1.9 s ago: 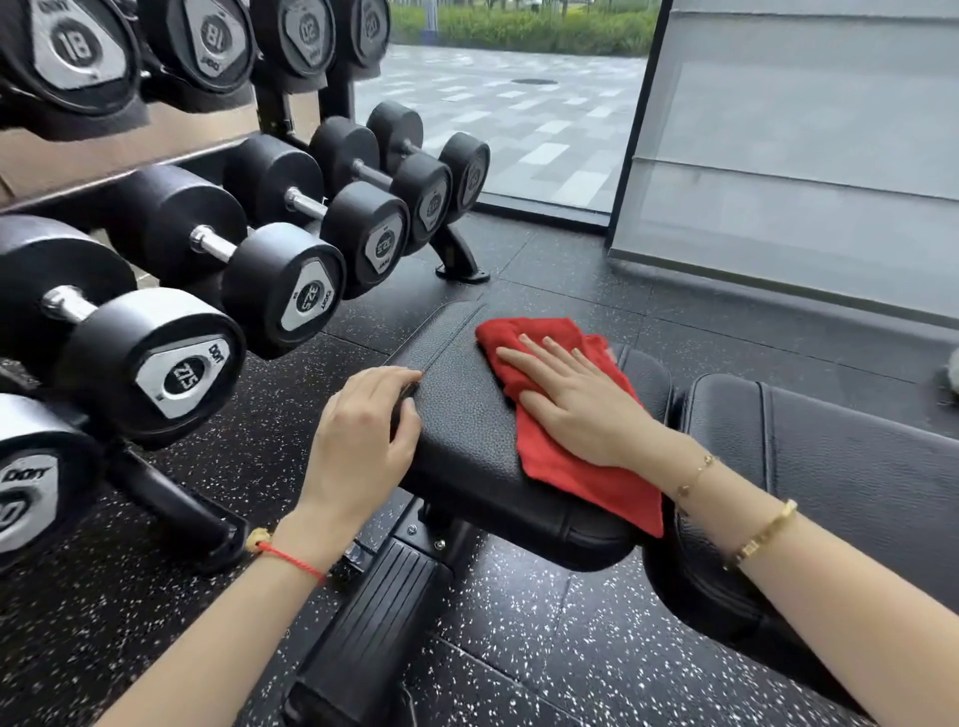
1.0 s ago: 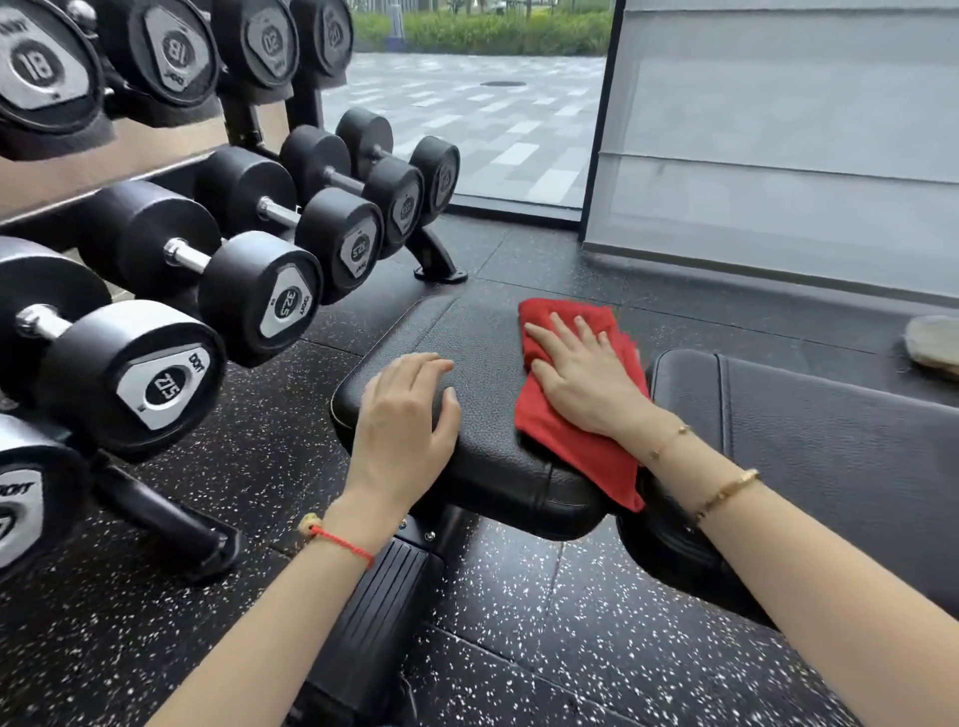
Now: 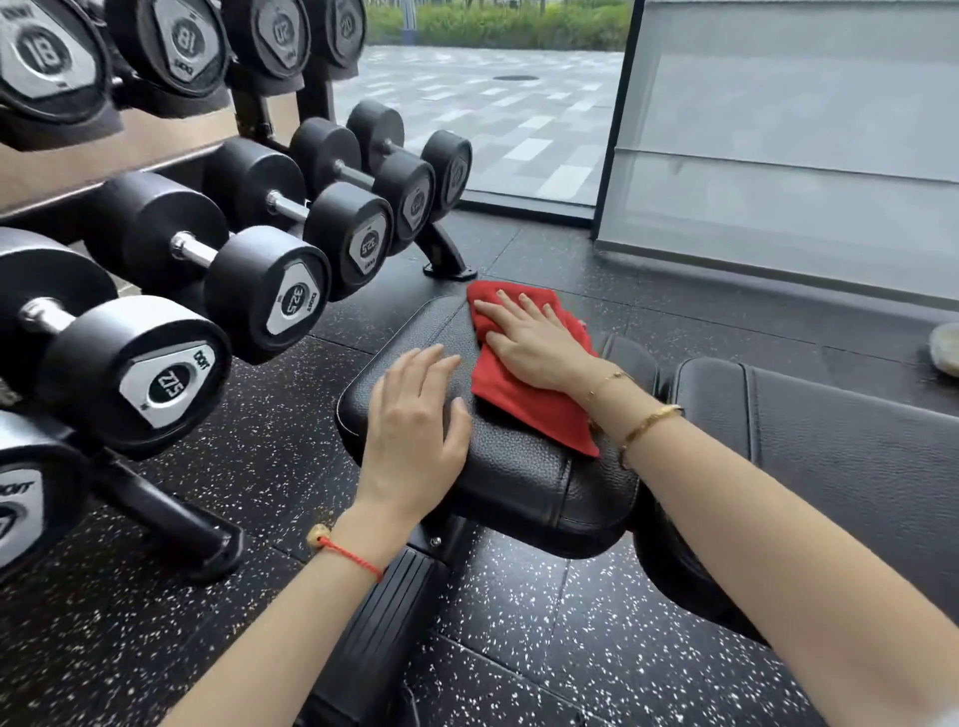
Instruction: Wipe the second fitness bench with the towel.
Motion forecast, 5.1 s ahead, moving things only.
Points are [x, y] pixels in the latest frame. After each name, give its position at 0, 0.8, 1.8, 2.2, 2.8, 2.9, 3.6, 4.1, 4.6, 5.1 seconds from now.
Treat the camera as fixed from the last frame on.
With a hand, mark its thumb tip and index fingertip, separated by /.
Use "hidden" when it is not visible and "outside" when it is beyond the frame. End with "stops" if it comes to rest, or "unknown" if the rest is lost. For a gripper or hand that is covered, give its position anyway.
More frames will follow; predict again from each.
red towel: [529, 360] [601, 399] [575, 398] [551, 375] [700, 426] [705, 434] [725, 456] [712, 438] [698, 497] [695, 459]
left hand: [456, 402]/[452, 363] [486, 390]/[485, 357] [494, 399]/[487, 370] [489, 404]/[482, 369] [564, 411]/[568, 384] [577, 418]/[579, 388] [582, 425]/[580, 389] stops
right hand: [487, 333]/[476, 300] [559, 366]/[546, 326] [531, 377]/[507, 335] [509, 357]/[486, 322] [652, 397]/[650, 351] [658, 408]/[655, 360] [676, 430]/[668, 375] [655, 414]/[652, 362] [634, 468]/[618, 405] [647, 422]/[641, 368]

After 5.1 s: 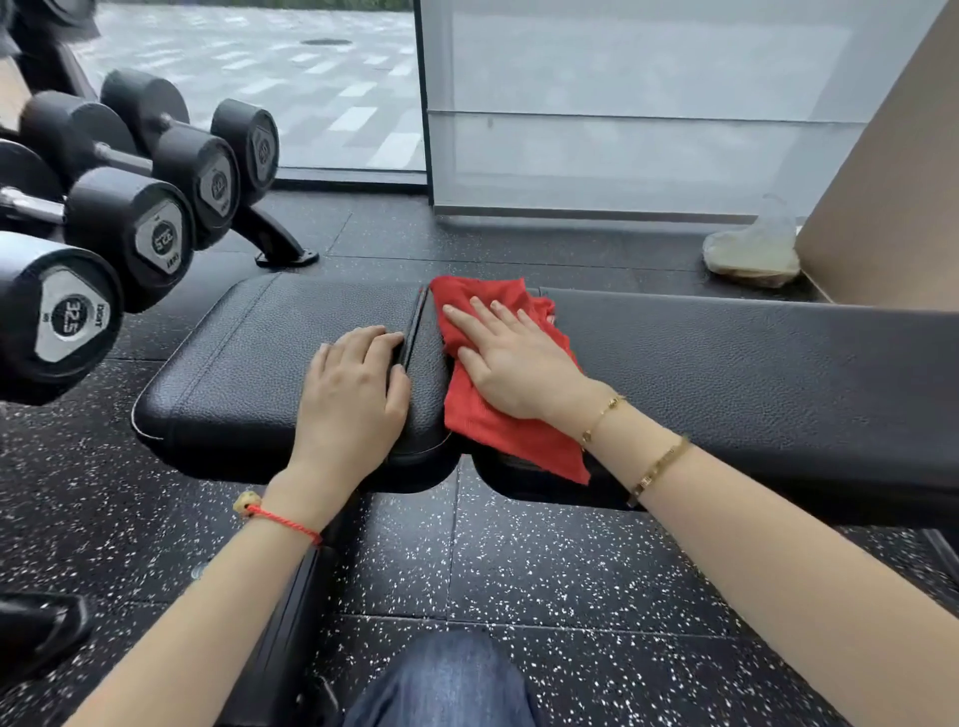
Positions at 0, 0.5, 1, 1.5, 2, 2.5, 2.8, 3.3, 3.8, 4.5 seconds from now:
red towel: [506, 372] [651, 405] [761, 418] [735, 403] [810, 387] [946, 398] [910, 412] [941, 382] outside outside
left hand: [395, 367]/[395, 339] [540, 377]/[541, 344] [623, 381]/[608, 351] [637, 392]/[610, 355] [729, 374]/[705, 349] [804, 382]/[782, 353] [802, 388]/[787, 352] stops
right hand: [459, 349]/[448, 303] [621, 377]/[610, 326] [723, 389]/[704, 337] [692, 377]/[673, 326] [770, 350]/[760, 308] [909, 358]/[904, 323] [863, 384]/[846, 338] [902, 343]/[896, 309] outside outside/[950, 359]

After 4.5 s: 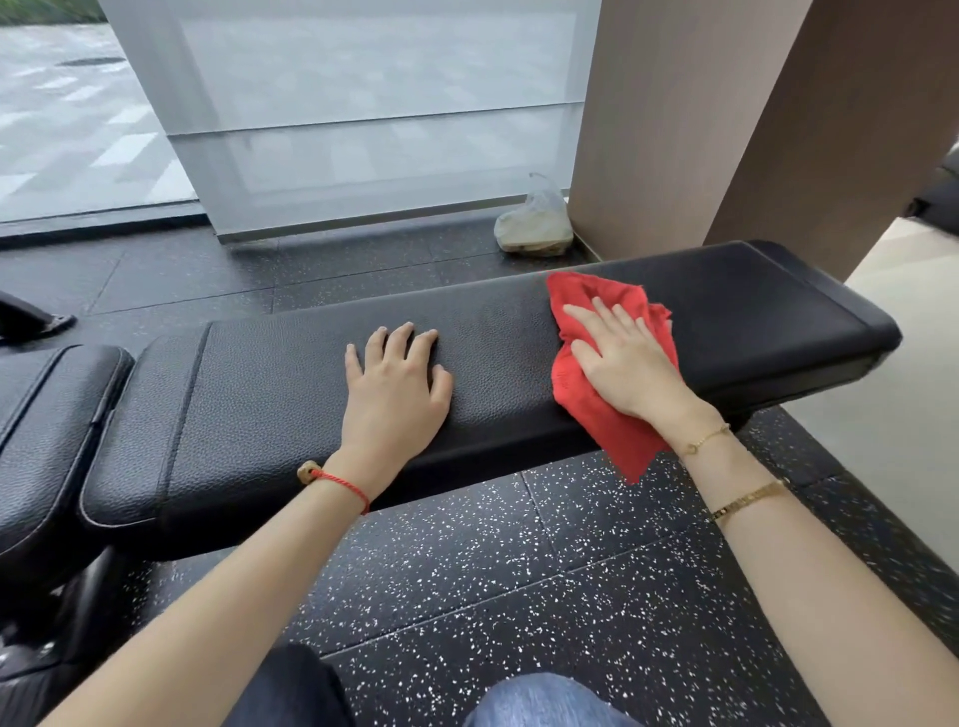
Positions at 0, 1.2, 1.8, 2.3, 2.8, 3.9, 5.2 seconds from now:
red towel: [611, 364] [733, 336] [606, 331] [498, 332] [514, 349] [408, 372] [529, 354]
left hand: [437, 366]/[428, 329] [511, 344]/[502, 314] [496, 346]/[491, 328] [321, 375]/[315, 345] [305, 384]/[300, 355] stops
right hand: [576, 340]/[565, 305] [705, 311]/[710, 282] [567, 312]/[553, 281] [458, 312]/[449, 279] [476, 327]/[465, 292] [360, 360]/[345, 319] [487, 332]/[475, 298]

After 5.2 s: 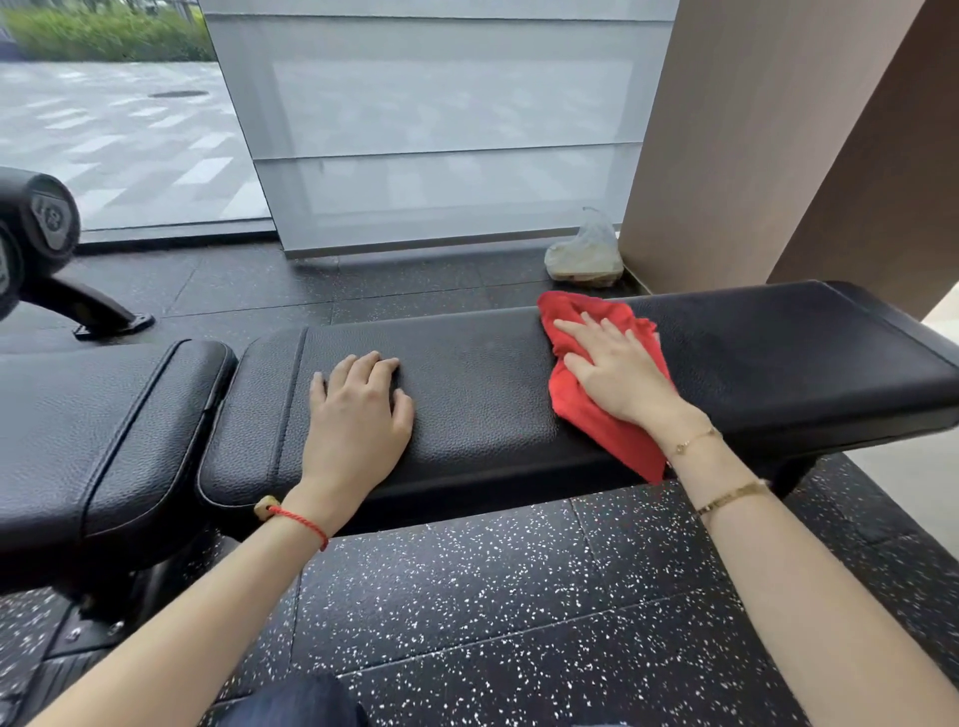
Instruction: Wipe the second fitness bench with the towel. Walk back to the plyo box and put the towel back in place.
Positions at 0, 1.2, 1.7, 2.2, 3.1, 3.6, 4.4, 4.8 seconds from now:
red towel: [607, 378] [478, 398] [468, 390] [478, 334] hidden hidden hidden hidden
left hand: [398, 393]/[391, 361] [395, 390]/[400, 381] [392, 389]/[403, 367] [321, 327]/[335, 308] unknown
right hand: [567, 354]/[555, 321] [482, 383]/[514, 356] [482, 352]/[495, 348] [495, 275]/[506, 282] unknown

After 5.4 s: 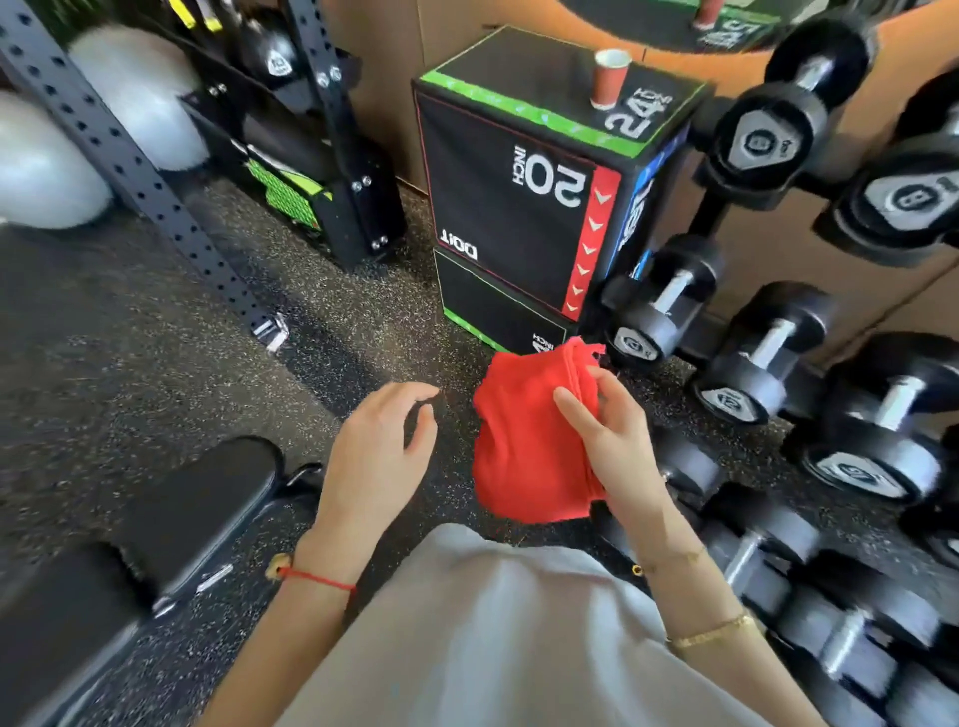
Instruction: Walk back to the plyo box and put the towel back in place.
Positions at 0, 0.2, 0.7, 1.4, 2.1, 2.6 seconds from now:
red towel: [536, 433] [522, 362] [473, 239] [423, 97] [481, 42] [494, 71]
left hand: [423, 413]/[432, 393] [421, 353]/[430, 338] [389, 212]/[397, 205] [375, 95]/[385, 94] [444, 41]/[450, 40] [460, 59]/[469, 56]
right hand: [557, 389]/[557, 381] [538, 319]/[539, 320] [485, 206]/[488, 203] [437, 73]/[443, 75] [492, 27]/[495, 23] [510, 68]/[525, 62]

